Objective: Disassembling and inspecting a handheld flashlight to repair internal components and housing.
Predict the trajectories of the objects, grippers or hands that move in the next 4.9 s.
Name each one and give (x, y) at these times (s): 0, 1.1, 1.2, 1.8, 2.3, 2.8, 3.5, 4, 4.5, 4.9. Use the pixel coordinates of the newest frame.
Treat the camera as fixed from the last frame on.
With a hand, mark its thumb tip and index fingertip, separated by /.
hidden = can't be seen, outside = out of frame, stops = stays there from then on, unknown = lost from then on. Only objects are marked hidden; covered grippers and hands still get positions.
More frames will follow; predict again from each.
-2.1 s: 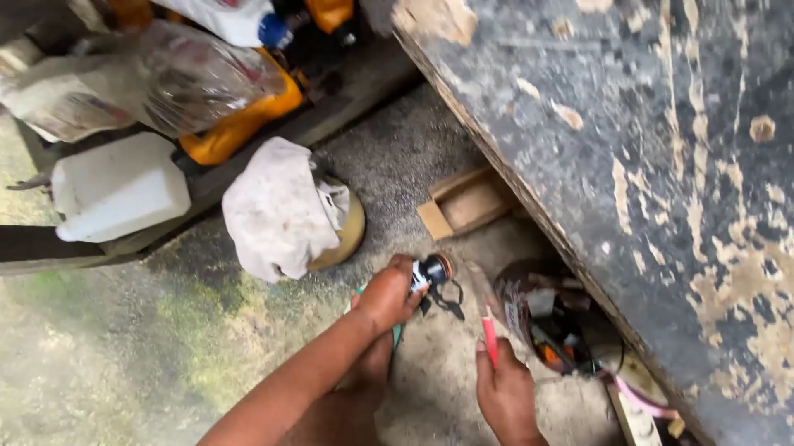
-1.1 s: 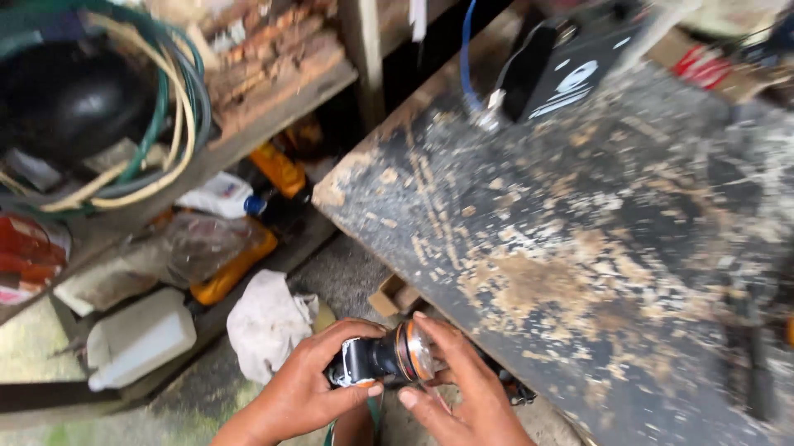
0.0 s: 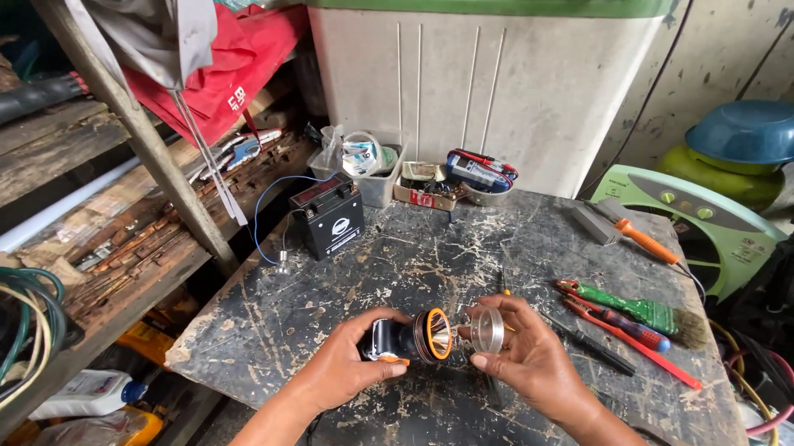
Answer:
black headlamp body with strap: (395, 339) (395, 363) (396, 363) (395, 359) (394, 355) (393, 359) (401, 357) (398, 357) (406, 368) (438, 348)
clear lens cap ring: (486, 330) (467, 329) stops
silver reflector cone with orange rim: (437, 334) (434, 375) (437, 375) (464, 363) (473, 375) (456, 396) (458, 394) (456, 398) (460, 412) (477, 406)
left hand: (403, 367)/(412, 328) (397, 388)/(412, 345) (397, 388)/(410, 347) (391, 384)/(403, 343) (371, 378)/(400, 334) (389, 376)/(390, 336) (394, 364)/(399, 329) (394, 368)/(397, 333) (399, 381)/(407, 345) (421, 363)/(414, 300)
right hand: (476, 359)/(480, 305) (426, 399)/(420, 349) (429, 399)/(424, 347) (466, 390)/(459, 339) (476, 397)/(476, 354) (451, 419)/(451, 378) (446, 418)/(439, 369) (432, 423)/(435, 363) (459, 381)/(444, 371) (462, 351)/(450, 353)

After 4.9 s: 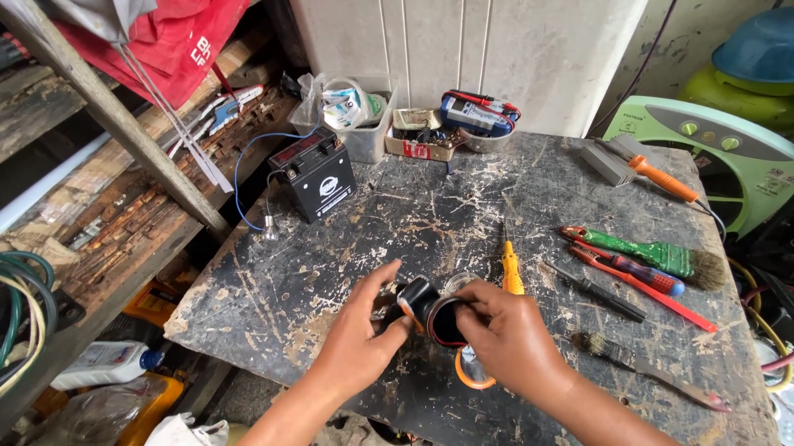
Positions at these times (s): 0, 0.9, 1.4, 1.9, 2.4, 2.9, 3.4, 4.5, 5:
black headlamp body with strap: (432, 311) (425, 316) (425, 312) (433, 319) (402, 295) (393, 294) (401, 304) (416, 319) (415, 324)
silver reflector cone with orange rim: (474, 368) (462, 367) (449, 358) (449, 353) (449, 342) (450, 347) (450, 355) (442, 397) (425, 409)
left hand: (413, 328)/(405, 262) (436, 349)/(417, 271) (433, 354)/(416, 272) (443, 364)/(429, 281) (418, 324)/(382, 253) (411, 329)/(363, 238) (415, 334)/(392, 263) (408, 357)/(410, 277) (402, 362)/(400, 268)
right hand: (457, 312)/(445, 315) (449, 325)/(435, 315) (458, 324)/(439, 315) (461, 324)/(446, 318) (439, 371)/(444, 303) (437, 374)/(450, 304) (431, 385)/(443, 309) (436, 346)/(435, 299) (442, 348)/(441, 306)

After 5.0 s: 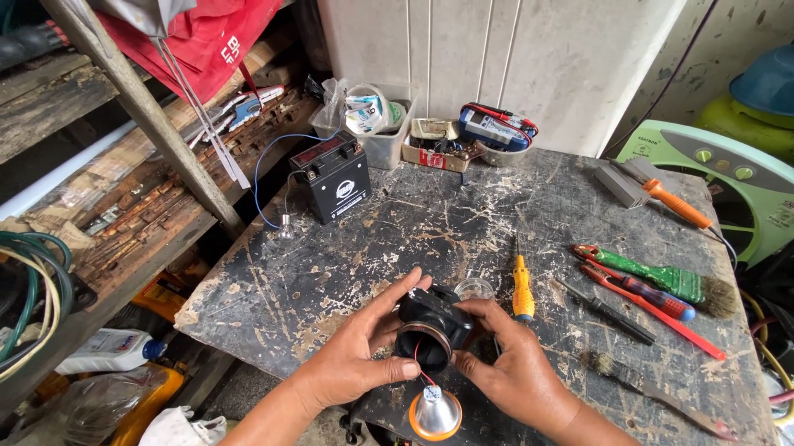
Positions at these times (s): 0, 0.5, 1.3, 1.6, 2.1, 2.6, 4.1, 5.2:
black headlamp body with strap: (429, 327) (435, 337) (431, 326) (428, 300) (378, 271) (373, 305) (414, 316) (420, 311)
silver reflector cone with orange rim: (435, 413) (432, 406) (417, 387) (429, 381) (427, 341) (432, 350) (461, 357) hidden
left hand: (418, 363)/(418, 271) (423, 368)/(428, 274) (430, 345)/(436, 317) (426, 320)/(425, 314) (378, 285)/(393, 282) (338, 297)/(386, 294) (371, 315)/(397, 316) (409, 340)/(393, 299)
right hand: (452, 354)/(454, 312) (455, 348)/(452, 317) (448, 347)/(457, 322) (451, 332)/(456, 288) (421, 362)/(442, 287) (412, 370)/(418, 304) (407, 371)/(442, 293) (439, 352)/(457, 299)

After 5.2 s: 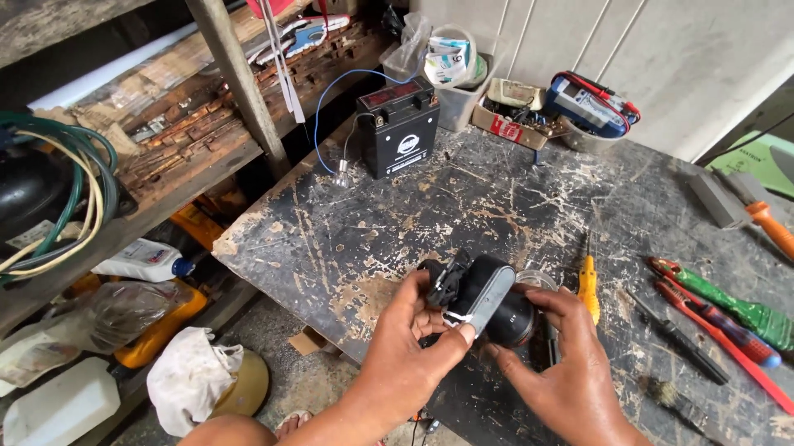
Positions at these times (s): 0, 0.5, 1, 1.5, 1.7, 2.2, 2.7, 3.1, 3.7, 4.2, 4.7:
black headlamp body with strap: (484, 301) (481, 298) (491, 325) (520, 308) (497, 306) (505, 325) (496, 323) (486, 327) (490, 337) (434, 353) (396, 346)
silver reflector cone with orange rim: hidden hidden hidden hidden hidden (478, 388) (482, 389) (465, 398) (474, 414) (437, 431) (375, 424)
left hand: (473, 332)/(456, 281) (468, 324)/(451, 275) (471, 322)/(451, 343) (523, 363)/(515, 313) (515, 348)/(505, 284) (488, 321)/(477, 281) (479, 321)/(461, 298) (469, 314)/(458, 295) (461, 313)/(435, 317) (407, 329)/(376, 338) (371, 307)/(360, 325)
right hand: (494, 348)/(526, 296) (492, 340)/(521, 286) (485, 342)/(487, 315) (498, 328)/(527, 275) (477, 340)/(489, 290) (526, 322)/(498, 313) (521, 315)/(482, 325) (511, 330)/(507, 290) (495, 326)/(474, 306) (446, 348)/(409, 369) (416, 352)/(391, 351)

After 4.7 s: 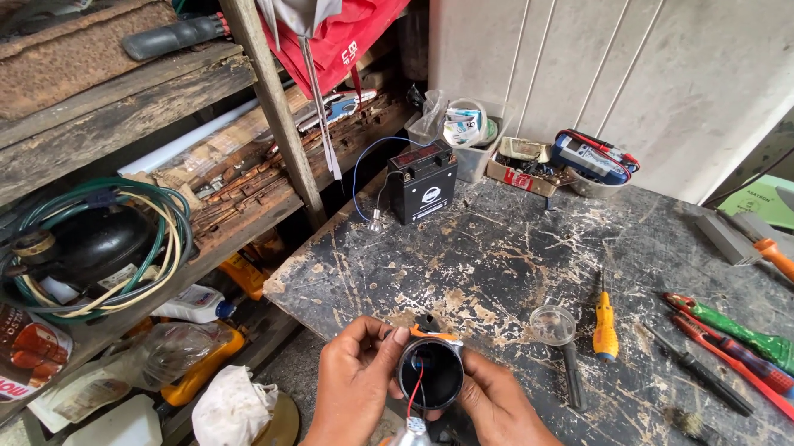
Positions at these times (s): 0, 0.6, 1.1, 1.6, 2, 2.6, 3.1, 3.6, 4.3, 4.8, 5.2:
black headlamp body with strap: (429, 365) (431, 370) (423, 355) (439, 368) (442, 360) (462, 362) (464, 382) (460, 385) stops
silver reflector cone with orange rim: (413, 436) (440, 436) (438, 430) (453, 438) (450, 433) (415, 410) (429, 445) outside stops
left hand: (407, 330)/(397, 347) (422, 348)/(397, 353) (424, 345)/(394, 352) (424, 327)/(412, 341) (417, 311)/(445, 340) (446, 302)/(483, 340) (461, 322)/(488, 346) (443, 313)/(480, 342) stops
right hand: (447, 369)/(424, 372) (457, 372)/(430, 381) (450, 372)/(445, 375) (456, 359)/(446, 387) (457, 366)/(466, 404) (470, 364)/(469, 418) (489, 387)/(485, 398) (488, 388)/(478, 396) (484, 389)/(470, 393) stops

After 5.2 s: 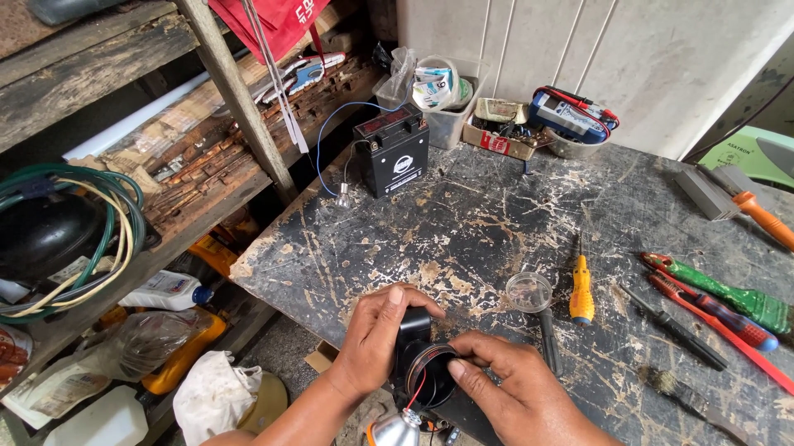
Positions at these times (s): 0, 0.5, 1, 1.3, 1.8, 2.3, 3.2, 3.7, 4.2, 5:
black headlamp body with strap: (423, 361) (421, 359) (407, 348) (403, 338) (410, 325) (424, 364) (271, 413) (313, 403) (319, 400) (311, 399)
silver reflector cone with orange rim: (396, 431) (398, 432) (355, 419) (357, 412) (355, 372) (359, 414) outside hidden hidden hidden
small red-handled brush: (707, 411) (707, 411) (707, 411) (707, 411) (707, 411) (707, 411) outside outside outside (392, 422)
left hand: (399, 289)/(441, 314) (395, 287)/(437, 314) (379, 274)/(433, 314) (371, 273)/(425, 302) (406, 309)/(381, 278) (384, 320)/(425, 306) (246, 428)/(258, 394) (305, 407)/(301, 413) (317, 399)/(304, 399) (325, 412)/(305, 393)
right hand: (450, 364)/(438, 366) (449, 362)/(435, 366) (446, 356)/(444, 362) (428, 377)/(430, 374) (407, 376)/(432, 320) (442, 389)/(432, 333) outside outside unknown

